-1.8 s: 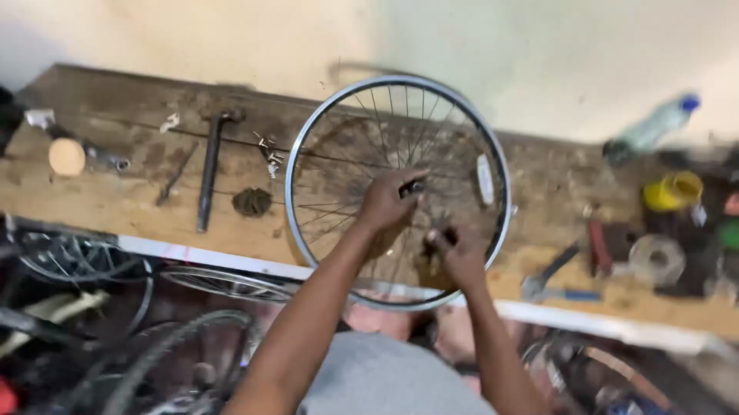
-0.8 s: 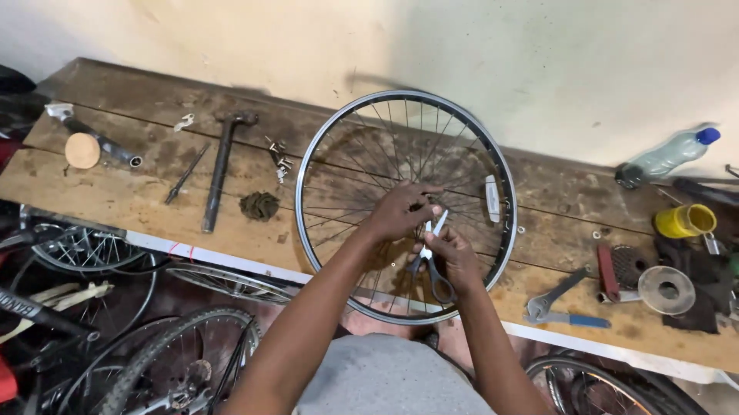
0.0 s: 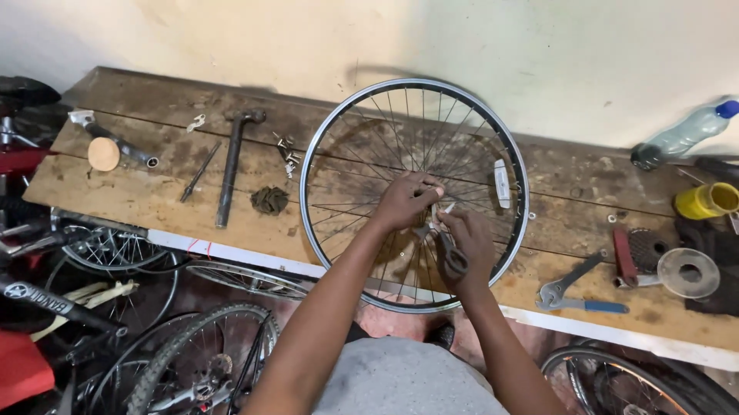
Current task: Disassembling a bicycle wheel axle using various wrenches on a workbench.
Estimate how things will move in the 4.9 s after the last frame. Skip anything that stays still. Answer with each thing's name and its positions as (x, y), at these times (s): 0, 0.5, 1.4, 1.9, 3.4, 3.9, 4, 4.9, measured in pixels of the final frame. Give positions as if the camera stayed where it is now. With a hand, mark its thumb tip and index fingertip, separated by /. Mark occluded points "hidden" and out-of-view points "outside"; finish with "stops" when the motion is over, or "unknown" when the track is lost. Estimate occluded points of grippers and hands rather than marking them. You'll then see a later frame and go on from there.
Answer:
black-handled scissors: (446, 239) (443, 234) (480, 211) (470, 205) (484, 201) (473, 193) (476, 185) (474, 202)
left hand: (442, 190)/(436, 204) (442, 182)/(436, 206) (434, 194)/(432, 179) stops
right hand: (430, 231)/(437, 213) (431, 222)/(436, 204) (483, 193)/(459, 200) (468, 184)/(448, 189) (486, 183)/(457, 190) (455, 173)/(449, 200) (459, 169)/(454, 193) (472, 177)/(452, 205)

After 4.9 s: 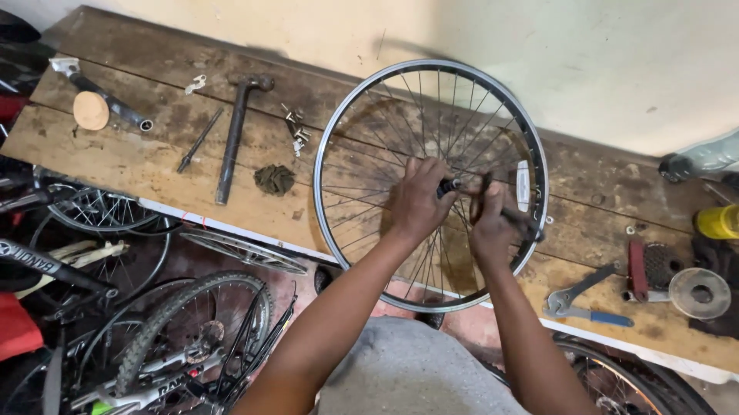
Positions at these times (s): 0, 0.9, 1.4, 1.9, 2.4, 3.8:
black-handled scissors: (497, 207) (493, 210) (490, 200) (484, 188) (447, 212) (498, 201)
left hand: (453, 190)/(450, 179) (452, 191)/(449, 180) (453, 191)/(449, 180) (450, 193)/(448, 181) (433, 182)/(449, 182) (453, 193)/(450, 179)
right hand: (498, 181)/(472, 208) (492, 190)/(471, 209) (492, 178)/(466, 189) (474, 165)/(461, 189) (429, 187)/(438, 201) (499, 178)/(473, 189)

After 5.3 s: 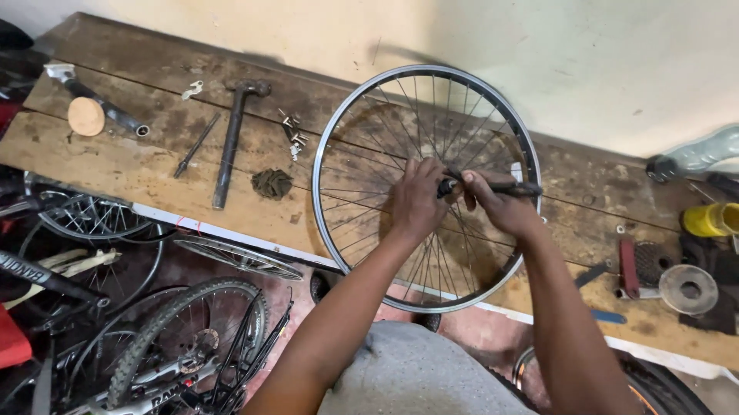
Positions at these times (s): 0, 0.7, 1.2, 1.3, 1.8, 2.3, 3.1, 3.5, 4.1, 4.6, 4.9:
black-handled scissors: (487, 186) (490, 181) (494, 200) (499, 213) (507, 236) (432, 244) (453, 237) (451, 221) (454, 202) (458, 197) (453, 193)
left hand: (456, 189)/(445, 180) (461, 195)/(449, 179) (455, 196)/(448, 180) (459, 200)/(449, 180) (451, 209)/(450, 174) (426, 209)/(430, 187) (428, 205)/(426, 181) (432, 206)/(427, 184) stops
right hand: (459, 174)/(464, 205) (498, 160)/(473, 178) (487, 180)/(461, 195) (484, 196)/(466, 208) (493, 224)/(498, 213) (437, 263)/(431, 222) (449, 230)/(447, 220) (442, 207)/(439, 200) (448, 198)/(447, 202) (443, 191)/(449, 205) (442, 187)/(445, 203)

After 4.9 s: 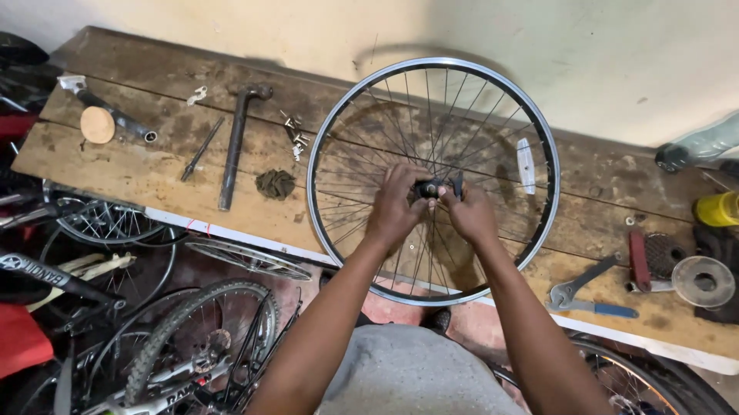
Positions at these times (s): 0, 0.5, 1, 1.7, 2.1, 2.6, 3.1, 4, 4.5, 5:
right hand: (441, 186)/(444, 202) (442, 189)/(448, 208) (438, 190)/(447, 202) (446, 183)/(453, 190) (446, 190)/(452, 196) (447, 200)/(458, 200) (453, 207)/(457, 205) (445, 184)/(449, 192) (443, 183)/(450, 197) (447, 183)/(455, 197)

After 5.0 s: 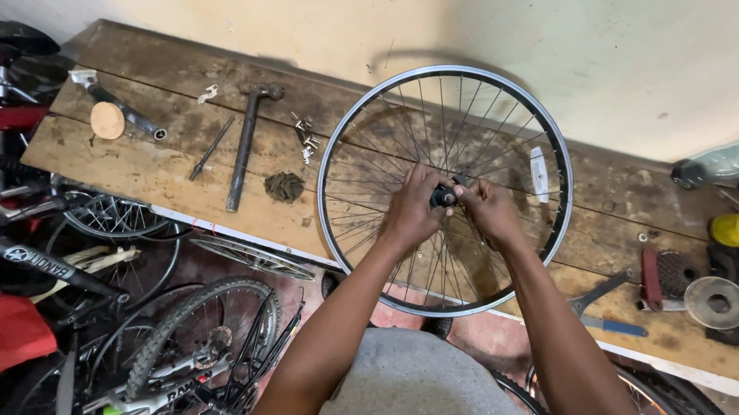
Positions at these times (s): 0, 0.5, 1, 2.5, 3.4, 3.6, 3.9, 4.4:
black-handled scissors: (462, 189) (460, 201) (452, 218) (451, 194) (454, 195) (455, 197) (452, 195) (462, 203)
left hand: (445, 212)/(448, 190) (443, 213)/(441, 180) (439, 211)/(442, 188) (434, 206)/(439, 188) (431, 202)/(440, 187) (431, 206)/(440, 186) (439, 208)/(437, 186) (444, 207)/(439, 183)
right hand: (461, 190)/(469, 205) (462, 203)/(465, 210) (457, 208)/(457, 214) (431, 192)/(459, 207) (428, 199)/(454, 208) (432, 204)/(458, 208) (436, 204)/(458, 209) (464, 205)/(462, 214)

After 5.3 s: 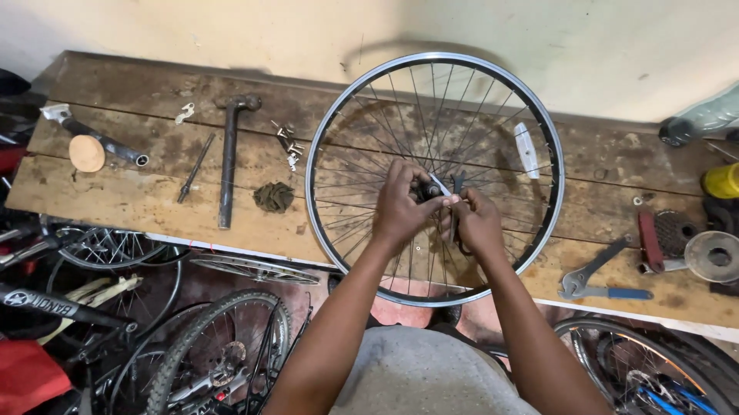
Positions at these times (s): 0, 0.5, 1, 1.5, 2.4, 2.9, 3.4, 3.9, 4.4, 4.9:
black-handled scissors: (455, 203) (455, 200) (451, 191) (450, 190) (452, 189) (453, 185) (452, 185) (452, 186) (458, 194) (454, 198)
left hand: (451, 204)/(430, 183) (445, 204)/(430, 177) (435, 205)/(433, 176) (438, 203)/(432, 179) (432, 204)/(424, 179) (441, 188)/(427, 179) (438, 206)/(432, 184) (431, 201)/(426, 178) (427, 187)/(430, 169) (433, 194)/(436, 175)
right hand: (454, 199)/(449, 206) (453, 197)/(449, 205) (440, 185)/(452, 207) (461, 189)/(451, 204) (450, 190)/(454, 202) (449, 191)/(457, 204) (451, 188)/(454, 206) (450, 189)/(453, 207) (455, 193)/(457, 213) (451, 208)/(454, 213)

